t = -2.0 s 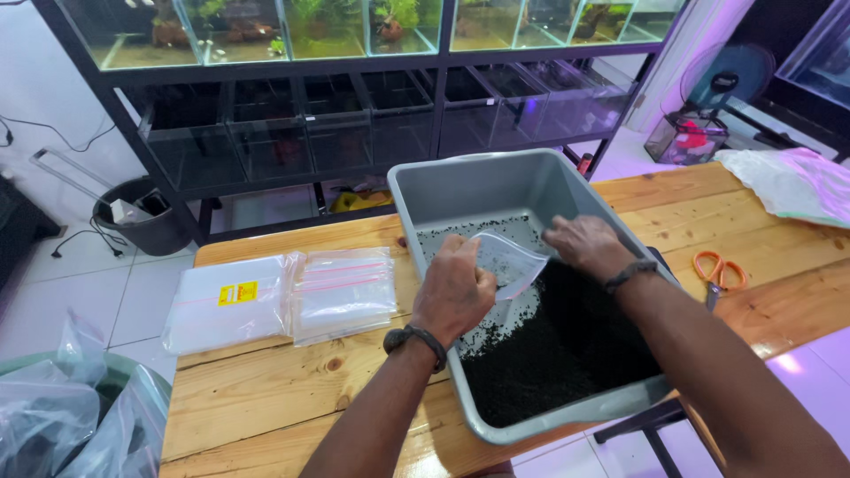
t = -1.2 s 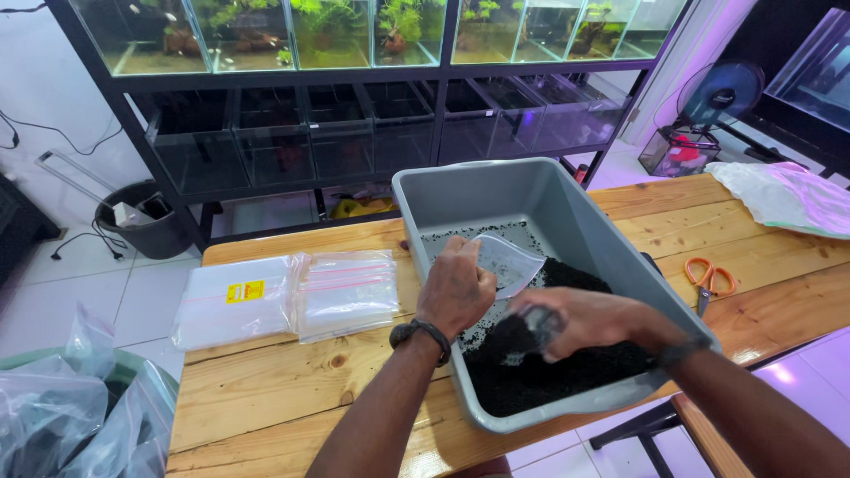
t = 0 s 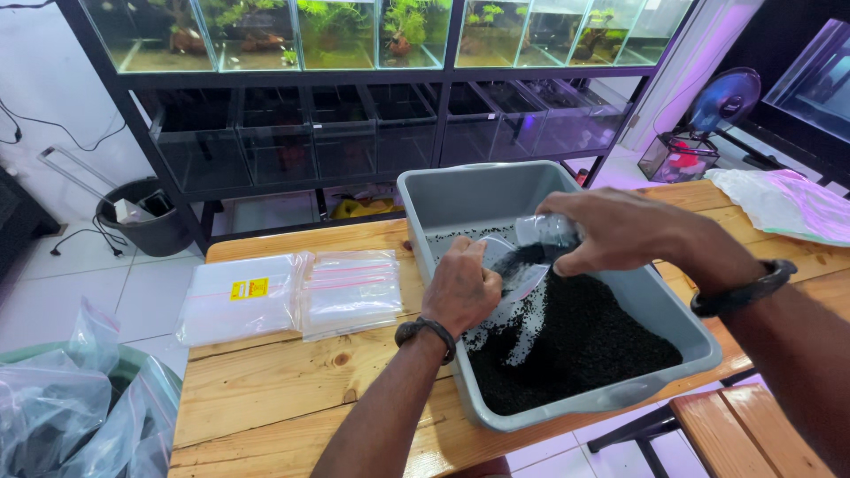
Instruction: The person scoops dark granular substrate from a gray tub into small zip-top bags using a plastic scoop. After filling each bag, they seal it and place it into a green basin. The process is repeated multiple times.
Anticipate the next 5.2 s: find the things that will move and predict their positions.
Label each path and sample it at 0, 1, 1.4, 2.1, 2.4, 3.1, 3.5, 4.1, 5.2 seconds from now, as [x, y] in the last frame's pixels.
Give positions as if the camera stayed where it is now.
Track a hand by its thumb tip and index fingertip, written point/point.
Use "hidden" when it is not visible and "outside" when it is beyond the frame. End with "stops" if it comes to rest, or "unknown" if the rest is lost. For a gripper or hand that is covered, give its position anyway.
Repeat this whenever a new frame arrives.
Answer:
clear plastic scoop cup: [549, 236] [561, 287] [536, 357] [579, 261] [549, 265] [563, 222] [574, 255] [516, 354] [547, 262]
left hand: [483, 273]/[485, 243] [481, 275]/[483, 246] [483, 274]/[485, 245] [483, 275]/[483, 244] [483, 275]/[489, 258] [481, 276]/[489, 262] [483, 276]/[486, 249] [483, 276]/[485, 247] [485, 276]/[488, 260]
right hand: [552, 264]/[544, 226] [584, 282]/[555, 272] [555, 372]/[524, 363] [583, 307]/[576, 249] [551, 296]/[543, 253] [579, 255]/[539, 197] [595, 278]/[571, 238] [535, 371]/[501, 338] [544, 284]/[537, 244]

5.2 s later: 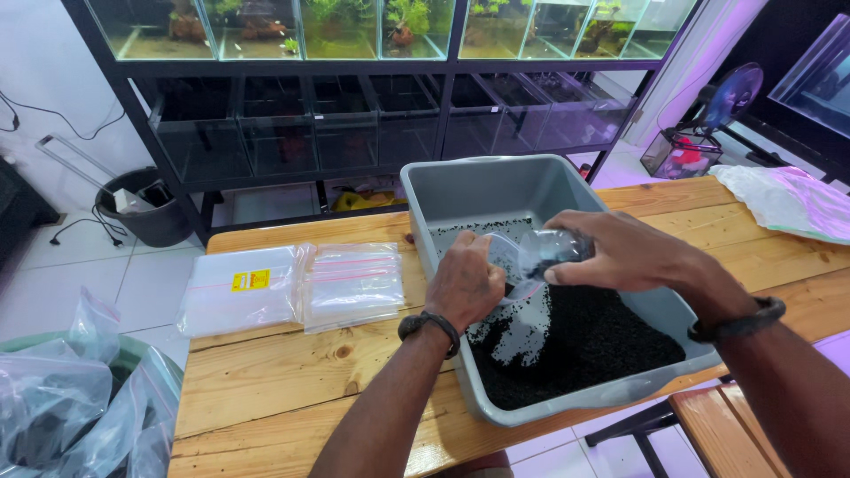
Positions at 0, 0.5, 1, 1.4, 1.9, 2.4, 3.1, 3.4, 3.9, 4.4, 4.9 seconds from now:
clear plastic scoop cup: [554, 254] [561, 225] [575, 279] [555, 326] [564, 326] [562, 261] [558, 230] [585, 213] [571, 291] [549, 356] [616, 242]
right hand: [550, 275]/[543, 236] [563, 260]/[538, 203] [599, 295]/[570, 263] [572, 330]/[551, 313] [581, 360]/[546, 310] [569, 294]/[564, 250] [547, 264]/[545, 208] [599, 256]/[576, 187] [603, 296]/[571, 281] [580, 368]/[548, 353] [605, 284]/[617, 222]

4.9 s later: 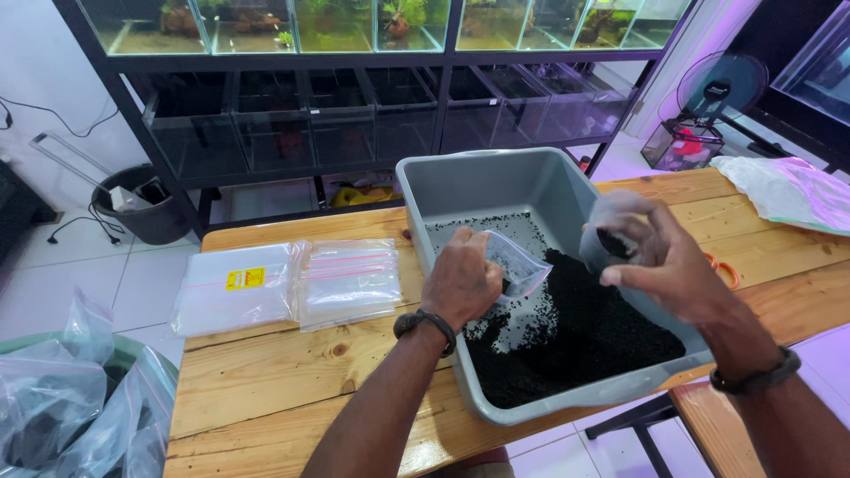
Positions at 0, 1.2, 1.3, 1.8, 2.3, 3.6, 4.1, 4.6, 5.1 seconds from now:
clear plastic scoop cup: [616, 236] [558, 219] [566, 220] [547, 337] stops
clear zip-top bag: [515, 270] [515, 270] [514, 269] [515, 268] [522, 257] [475, 289] [323, 396] [315, 430] [302, 449]
left hand: [487, 264]/[490, 249] [487, 263]/[489, 262] [485, 264]/[487, 265] [489, 266]/[495, 246] [492, 208]/[502, 214] [420, 227]/[437, 211] [260, 362]/[275, 351] [279, 406]/[277, 412] [297, 406]/[300, 396]
right hand: [606, 279]/[617, 215] [572, 259]/[529, 193] [575, 262]/[540, 190] [561, 319]/[553, 264] [572, 221]/[577, 218] [553, 218]/[563, 216] [394, 345]/[392, 351] [373, 378]/[381, 370] [307, 405]/[315, 396]

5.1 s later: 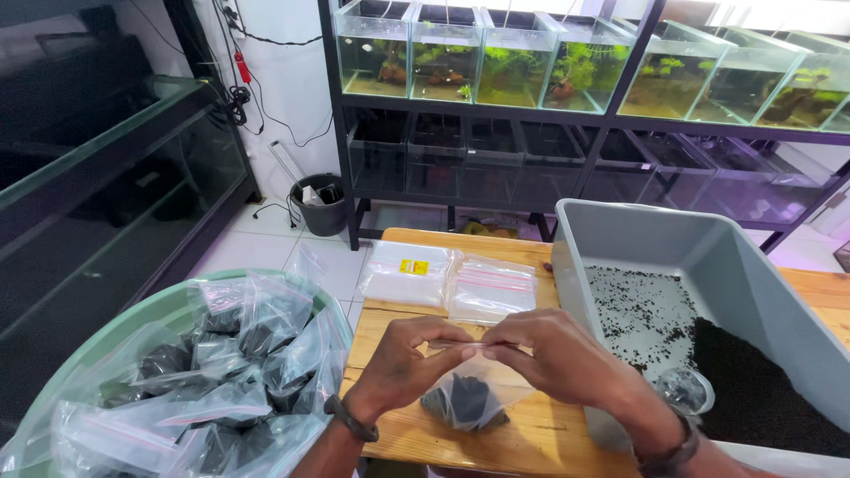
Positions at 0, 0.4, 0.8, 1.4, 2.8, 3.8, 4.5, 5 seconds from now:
clear zip-top bag: [470, 385] [471, 380] [473, 384] [467, 377] [363, 345] [230, 356] [236, 350] [237, 349]
left hand: [476, 350]/[474, 346] [422, 338]/[423, 333] [472, 347]/[473, 345] [451, 375]/[437, 331] [334, 350]/[340, 354] [202, 359]/[205, 377] [212, 357]/[166, 322] [228, 352]/[225, 338]
right hand: [482, 352]/[483, 351] [489, 348]/[495, 351] [490, 349]/[489, 349] [504, 393]/[523, 348] [386, 343]/[387, 369] [247, 342]/[263, 361] [266, 356]/[282, 368] [250, 348]/[264, 350]

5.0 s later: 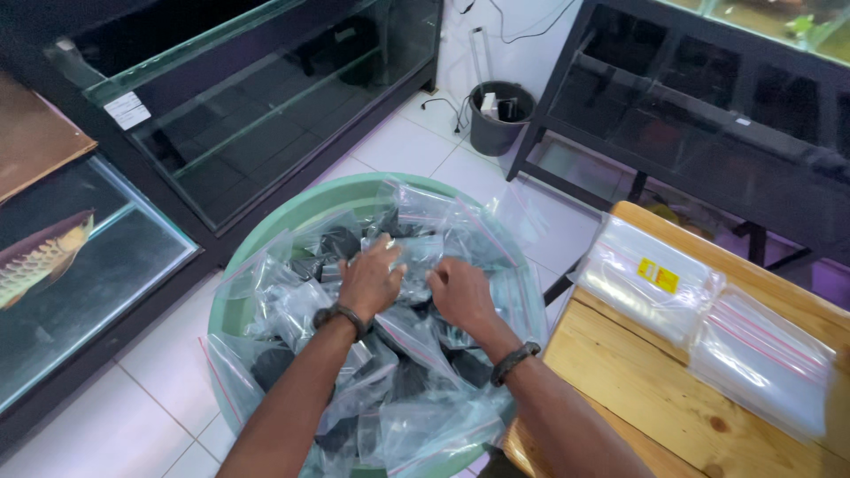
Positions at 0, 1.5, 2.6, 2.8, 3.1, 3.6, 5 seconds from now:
clear zip-top bag: hidden hidden [756, 363] [750, 363] [824, 380] outside outside
left hand: [406, 268]/[404, 249] outside [729, 394]/[737, 363] [727, 386]/[726, 373] [816, 368]/[800, 368] outside outside
right hand: [429, 275]/[438, 281] outside outside outside outside outside outside

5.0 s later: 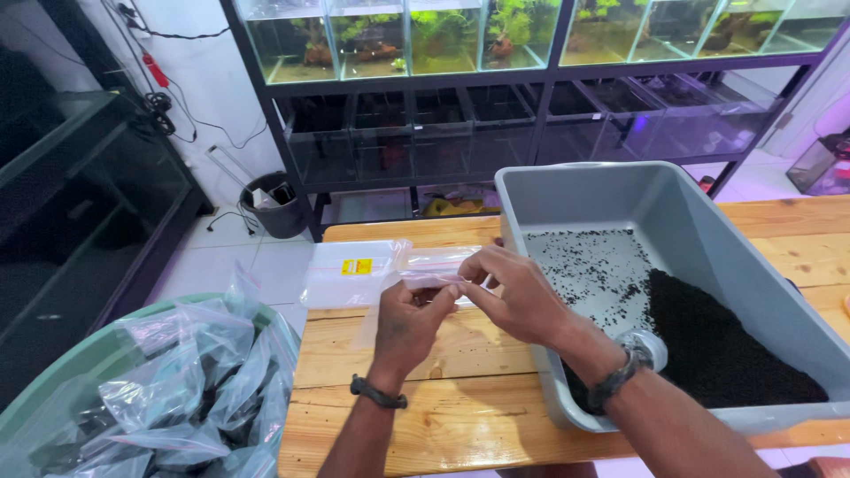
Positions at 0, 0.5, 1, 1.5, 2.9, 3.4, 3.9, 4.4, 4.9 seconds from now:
clear plastic scoop cup: [643, 351] [643, 351] [643, 351] [643, 351] [628, 366] [678, 346] [720, 353] [682, 392] [638, 363]
clear zip-top bag: [425, 292] [454, 272] [428, 263] [434, 250] [649, 255] [610, 265] [605, 266] [611, 262] [609, 260]
left hand: [460, 283]/[454, 281] [453, 290]/[452, 305] [459, 276]/[461, 282] [441, 278]/[449, 262] [597, 237]/[603, 211] [574, 248]/[578, 217] [584, 259]/[583, 224] [583, 255]/[583, 224] [581, 248]/[582, 223]
right hand: [459, 288]/[461, 279] [505, 235]/[502, 240] [477, 271]/[459, 264] [488, 281]/[473, 238] [662, 398]/[612, 336] [708, 364]/[666, 315] [729, 337]/[692, 320] [701, 394]/[651, 364] [655, 393]/[632, 350]

